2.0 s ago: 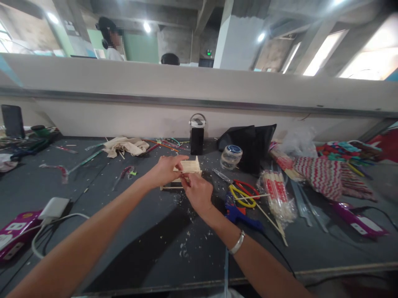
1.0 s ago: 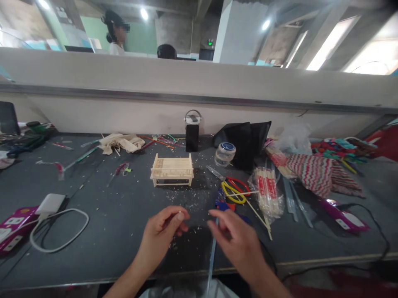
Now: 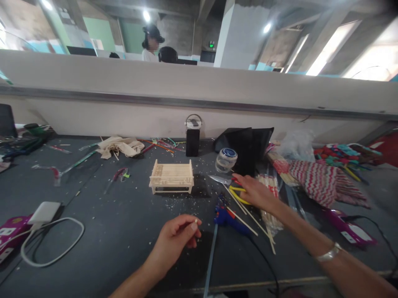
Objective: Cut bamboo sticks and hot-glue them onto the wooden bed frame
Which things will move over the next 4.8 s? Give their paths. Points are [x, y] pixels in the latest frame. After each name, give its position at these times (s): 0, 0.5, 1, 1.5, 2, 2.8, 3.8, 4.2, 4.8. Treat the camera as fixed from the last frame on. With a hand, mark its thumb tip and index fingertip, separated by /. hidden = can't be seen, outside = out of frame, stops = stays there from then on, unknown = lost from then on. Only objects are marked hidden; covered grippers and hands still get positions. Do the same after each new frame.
scissors with red and yellow handles: [233, 186] [234, 247] [223, 250] [223, 248] [223, 250] [224, 244] [218, 239] stops
short bamboo stick piece: [196, 221] [188, 219] [187, 234] [189, 234] [188, 238] hidden hidden [181, 230] [178, 228]
left hand: [199, 223]/[201, 225] [189, 225]/[194, 222] [189, 239]/[192, 245] [189, 240]/[192, 246] [187, 242]/[188, 254] [187, 242]/[191, 250] [180, 230]/[189, 235] [181, 235]/[187, 244] [181, 233]/[184, 244]
right hand: [244, 192]/[233, 177] [234, 254]/[219, 220] [219, 249]/[209, 224] [222, 249]/[209, 224] [228, 251]/[207, 228] [236, 248]/[212, 225] [220, 241]/[206, 222] [228, 243]/[207, 222] [232, 244]/[209, 228]

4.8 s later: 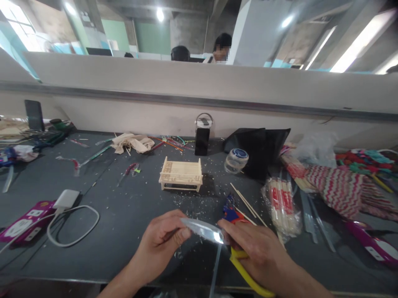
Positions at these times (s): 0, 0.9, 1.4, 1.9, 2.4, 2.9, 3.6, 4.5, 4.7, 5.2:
scissors with red and yellow handles: [228, 240] [223, 240] [223, 237] [223, 239] [224, 240] [228, 238] [227, 234] [268, 215] [264, 209] [253, 201]
short bamboo stick piece: [189, 223] [185, 220] [187, 221] [188, 221] [188, 221] [185, 211] [188, 215] [188, 201] [188, 199] [181, 198]
left hand: [191, 229]/[194, 239] [184, 219]/[185, 218] [187, 225]/[184, 220] [189, 226]/[186, 218] [191, 225]/[188, 222] [190, 215]/[188, 214] [190, 223]/[190, 218] [192, 202]/[193, 204] [191, 199]/[191, 204] [184, 201]/[184, 201]
right hand: [241, 245]/[218, 226] [233, 243]/[214, 220] [233, 242]/[214, 217] [235, 243]/[214, 218] [236, 246]/[217, 217] [234, 238]/[221, 217] [234, 236]/[218, 217] [264, 214]/[262, 205] [264, 208]/[261, 197] [251, 216]/[241, 199]

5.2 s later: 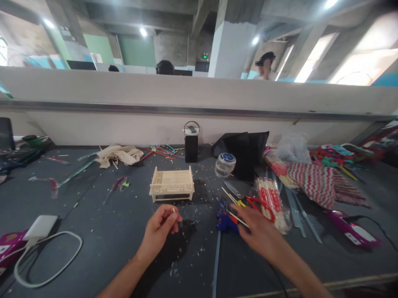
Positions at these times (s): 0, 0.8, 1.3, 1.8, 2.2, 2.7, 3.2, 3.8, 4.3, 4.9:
blue hot glue gun: [226, 222] [263, 201] [220, 208] [215, 211] stops
short bamboo stick piece: [173, 209] [180, 202] stops
left hand: [177, 213]/[177, 213] [182, 205]/[183, 205] [185, 206]/[185, 207] [182, 204]/[182, 203] stops
right hand: [244, 220]/[233, 204] [258, 201]/[253, 197] [210, 211]/[206, 215] [207, 215]/[206, 221] [206, 217]/[208, 223] stops

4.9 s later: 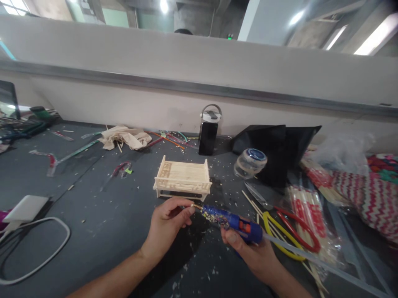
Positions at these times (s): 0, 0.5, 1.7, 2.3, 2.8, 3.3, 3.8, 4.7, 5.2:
left hand: [194, 209]/[193, 205] [194, 209]/[194, 207] [193, 209]/[190, 207] [193, 207]/[194, 200] [194, 207]/[191, 203] [193, 206]/[188, 190] stops
right hand: [226, 232]/[226, 234] [227, 233]/[224, 234] [228, 237]/[225, 238] [225, 235]/[224, 227] [224, 236]/[224, 233] [226, 236]/[227, 238] [226, 236]/[228, 238] [226, 236]/[228, 237] [226, 234]/[231, 241]

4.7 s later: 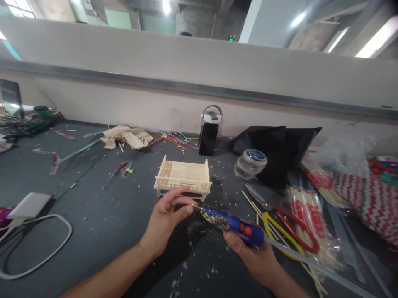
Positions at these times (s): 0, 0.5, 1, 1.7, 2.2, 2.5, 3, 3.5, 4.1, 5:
blue hot glue gun: [236, 225] [236, 225] [236, 223] [260, 230] [258, 239] stops
short bamboo stick piece: [191, 206] [191, 206] [191, 205] [198, 214] [171, 199] [186, 214] [185, 211] [193, 202] [199, 191] [193, 192]
left hand: [194, 206]/[189, 189] [194, 207]/[189, 189] [193, 206]/[188, 186] [198, 217]/[192, 206] [170, 207]/[164, 186] [177, 215]/[170, 189] [185, 217]/[177, 191] [185, 216]/[188, 195] [172, 181]/[182, 168] [192, 191]/[194, 199]
right hand: [225, 236]/[227, 237] [225, 233]/[230, 240] [227, 233]/[227, 238] [259, 238]/[262, 235] [248, 238]/[238, 234] [196, 225]/[191, 226] [191, 217]/[184, 218] [195, 210]/[190, 210] [196, 190]/[192, 192] [197, 195]/[194, 196]

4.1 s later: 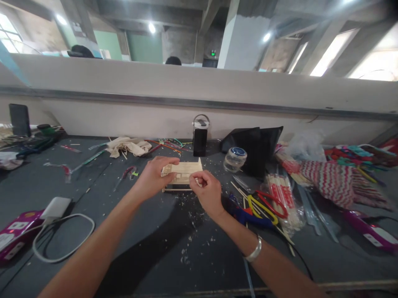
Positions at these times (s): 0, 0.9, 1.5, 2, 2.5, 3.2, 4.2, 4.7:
short bamboo stick piece: [196, 180] [191, 179] [188, 179] [186, 176] stops
left hand: [175, 173]/[182, 163] [191, 178]/[193, 182] [175, 169]/[183, 165] [178, 175]/[188, 167] [179, 175]/[187, 168] stops

